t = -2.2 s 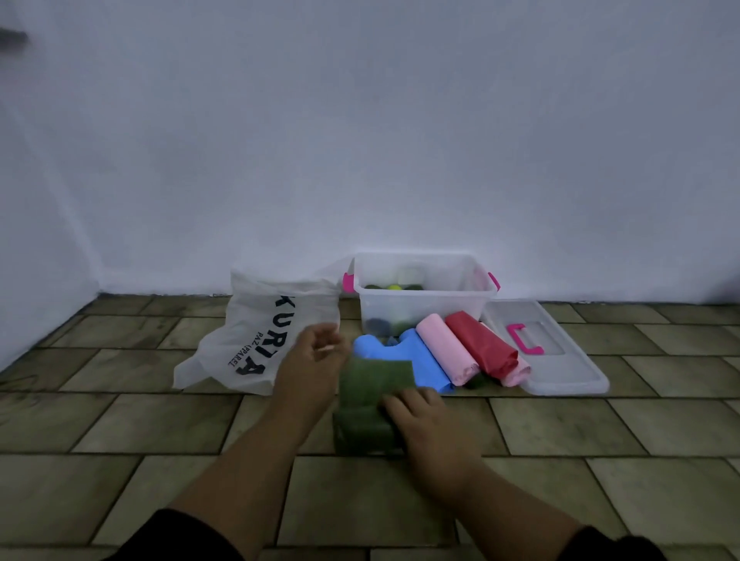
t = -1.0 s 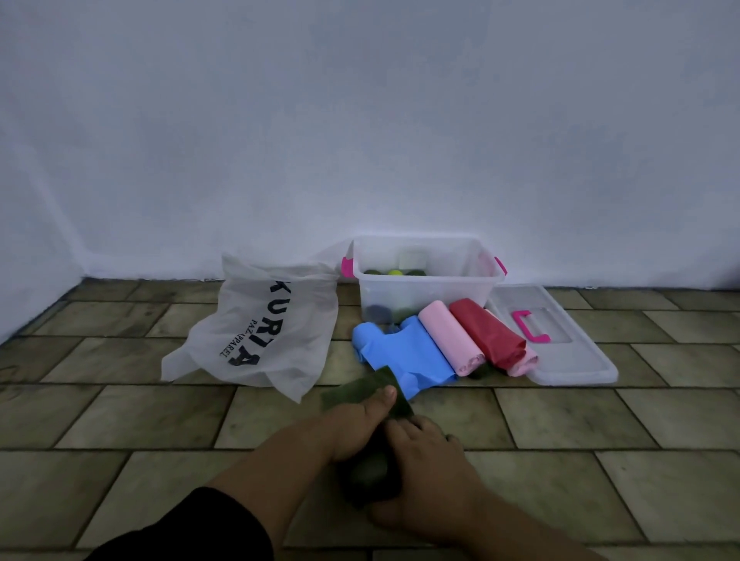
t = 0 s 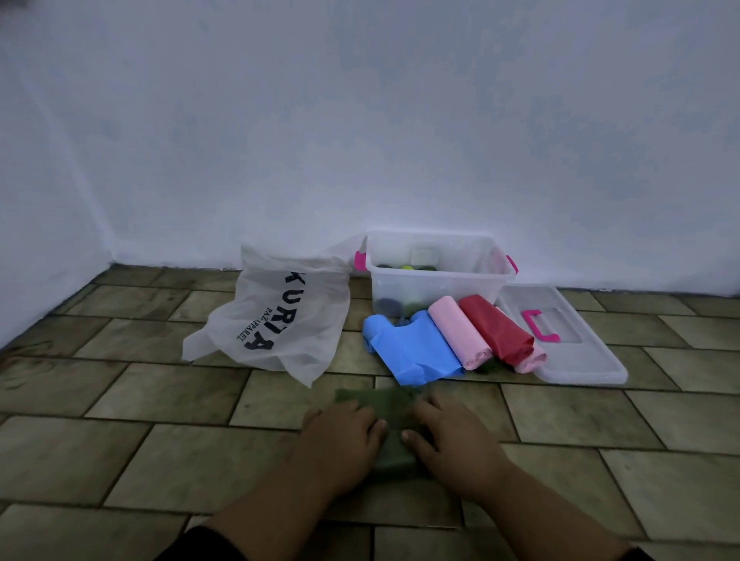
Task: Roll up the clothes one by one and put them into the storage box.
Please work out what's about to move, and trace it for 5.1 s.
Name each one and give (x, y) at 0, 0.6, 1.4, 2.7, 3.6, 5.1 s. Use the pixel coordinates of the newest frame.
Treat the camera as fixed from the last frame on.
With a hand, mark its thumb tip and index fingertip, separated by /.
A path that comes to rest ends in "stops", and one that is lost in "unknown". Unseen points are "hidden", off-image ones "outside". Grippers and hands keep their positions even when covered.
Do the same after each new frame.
dark green cloth: (391, 430) (392, 423) (389, 425) (447, 271) (453, 270) (453, 270)
pink cloth: (460, 332) (460, 332) (460, 332) (460, 332) (460, 332) (396, 427)
left hand: (384, 416)/(375, 430) (393, 440)/(378, 403) (383, 395)/(342, 373) (405, 265)/(370, 245) (407, 265)/(373, 246) (383, 354)/(371, 335)
right hand: (397, 434)/(400, 421) (397, 449)/(395, 403) (395, 415)/(401, 407) (454, 274)/(452, 280) (460, 258)/(463, 258) (409, 455)/(395, 422)

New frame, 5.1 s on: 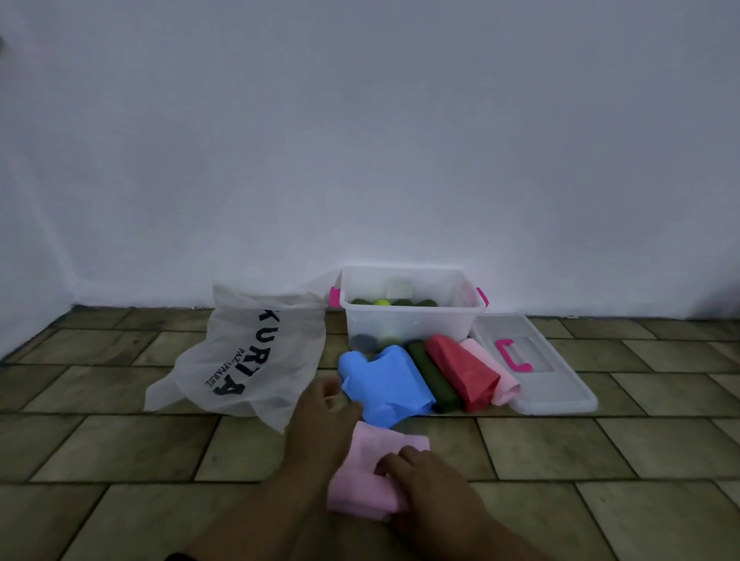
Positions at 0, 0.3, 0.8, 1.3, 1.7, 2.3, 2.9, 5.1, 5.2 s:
pink cloth: (372, 472) (354, 494) (359, 485) (363, 498) (367, 501) (379, 485) (380, 490) hidden hidden
left hand: (356, 396)/(344, 376) (386, 419)/(389, 436) (380, 411)/(367, 436) (382, 440)/(379, 452) (371, 474)/(368, 463) (381, 493)/(382, 451) (371, 450)/(332, 412) (397, 298)/(379, 287) (397, 298)/(379, 288)
right hand: (385, 503)/(370, 467) (366, 501)/(356, 434) (328, 525)/(343, 457) (379, 504)/(368, 477) (370, 473)/(372, 467) (377, 497)/(375, 466) (375, 478)/(374, 463) unknown

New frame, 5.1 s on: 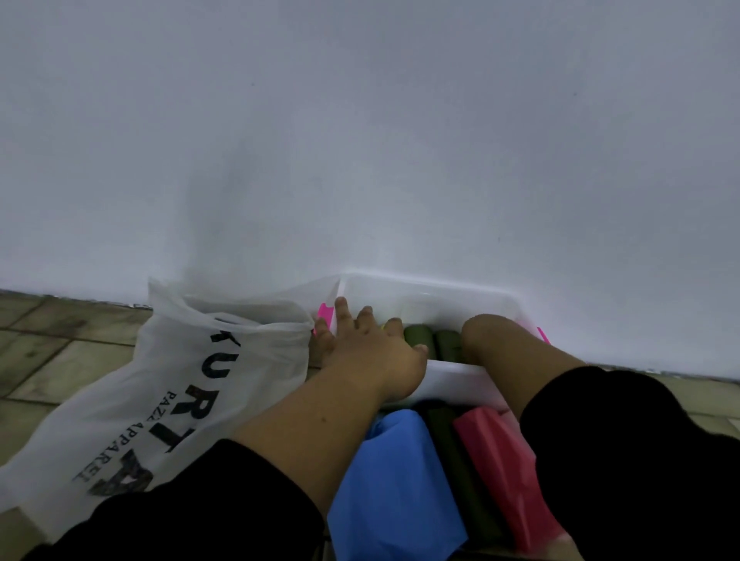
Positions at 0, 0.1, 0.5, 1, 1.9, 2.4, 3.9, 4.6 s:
blue cloth: (397, 486) (397, 486) (397, 486) (397, 486) (396, 489) outside outside outside
left hand: (420, 340)/(393, 313) (420, 341)/(393, 314) (419, 340)/(392, 314) (395, 386)/(378, 324) outside (359, 529)/(359, 514) outside (294, 464)/(289, 482)

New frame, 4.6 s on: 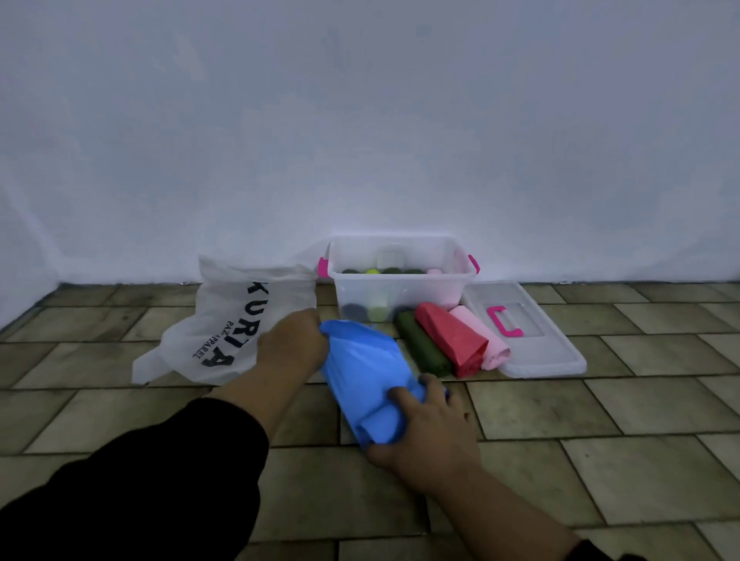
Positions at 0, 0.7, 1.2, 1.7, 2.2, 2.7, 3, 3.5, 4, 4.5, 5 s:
blue cloth: (368, 384) (359, 394) (371, 414) (376, 415) (381, 426) (382, 445) (383, 447) (383, 445) (381, 446) (389, 392) (391, 245)
left hand: (317, 332)/(315, 338) (402, 406)/(397, 383) (397, 400)/(400, 419) (389, 447)/(391, 428) (402, 483)/(388, 440) (384, 469)/(381, 436) (382, 474)/(378, 426) (376, 447)/(378, 418) (378, 414)/(345, 399) (394, 352)/(360, 326) (366, 269)/(323, 254)
right hand: (366, 448)/(387, 386) (366, 486)/(380, 397) (403, 462)/(375, 424) (386, 457)/(386, 438) (396, 451)/(388, 428) (392, 461)/(387, 432) (389, 460)/(382, 426) (389, 469)/(378, 421) (380, 440)/(393, 436) (387, 395)/(379, 386) (386, 243)/(391, 247)

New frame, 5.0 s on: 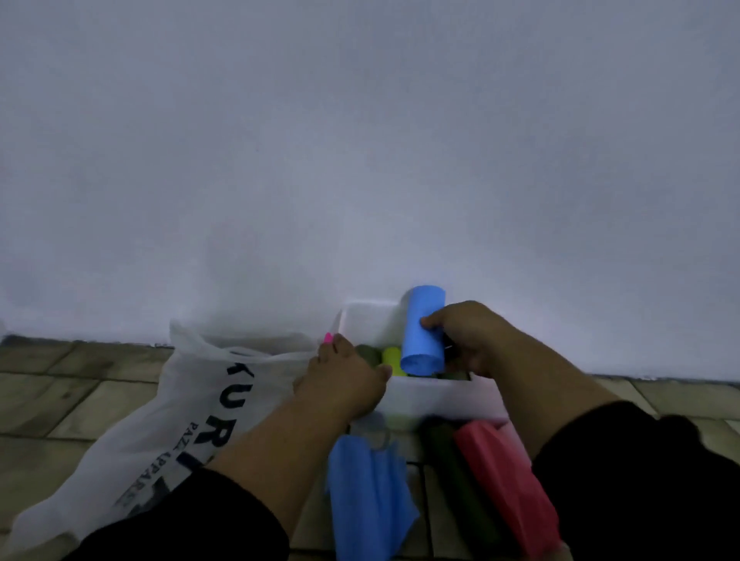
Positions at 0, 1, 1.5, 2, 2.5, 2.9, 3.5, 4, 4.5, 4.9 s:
blue cloth: (424, 331) (368, 343) stops
blue cloth: (367, 495) (367, 495) outside outside outside outside outside outside outside outside
left hand: (387, 361)/(330, 330) (357, 431)/(369, 409) outside/(384, 549) outside outside/(383, 502) outside/(367, 549) (405, 545)/(396, 535) (407, 545)/(406, 560) outside outside
right hand: (417, 326)/(423, 328) (398, 406)/(416, 419) outside/(382, 546) (423, 539)/outside outside outside outside outside outside outside

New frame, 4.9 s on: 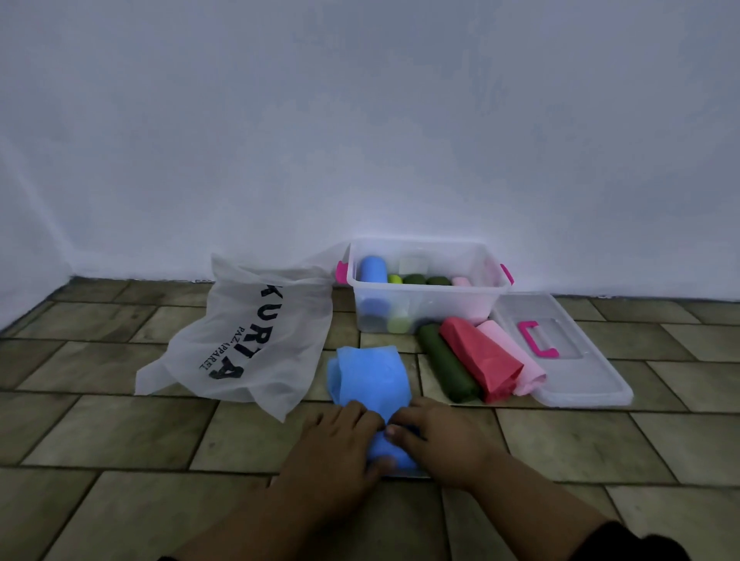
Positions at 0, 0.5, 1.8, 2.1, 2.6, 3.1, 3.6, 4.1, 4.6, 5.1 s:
blue cloth: (377, 407) (386, 418) (384, 418) (402, 378) (418, 259) (393, 270) stops
red cloth: (481, 359) (481, 359) (481, 359) (481, 359) (481, 359) (481, 359) (481, 359) (472, 352) (473, 380) (400, 416)
left hand: (392, 453)/(381, 429) (385, 449)/(389, 413) (392, 401)/(348, 361) (422, 358)/(396, 335) (403, 278)/(385, 283) (403, 273)/(387, 280) (393, 276)/(387, 275) (397, 430)/(394, 389) (393, 435)/(391, 391) (337, 355)/(343, 349)
right hand: (384, 425)/(385, 426) (400, 437)/(383, 410) (389, 420)/(391, 418) (404, 386)/(399, 370) (421, 263)/(419, 260) (407, 286)/(413, 295) (417, 253)/(428, 254) (464, 338)/(472, 337) (475, 365)/(478, 366) (405, 421)/(403, 389)

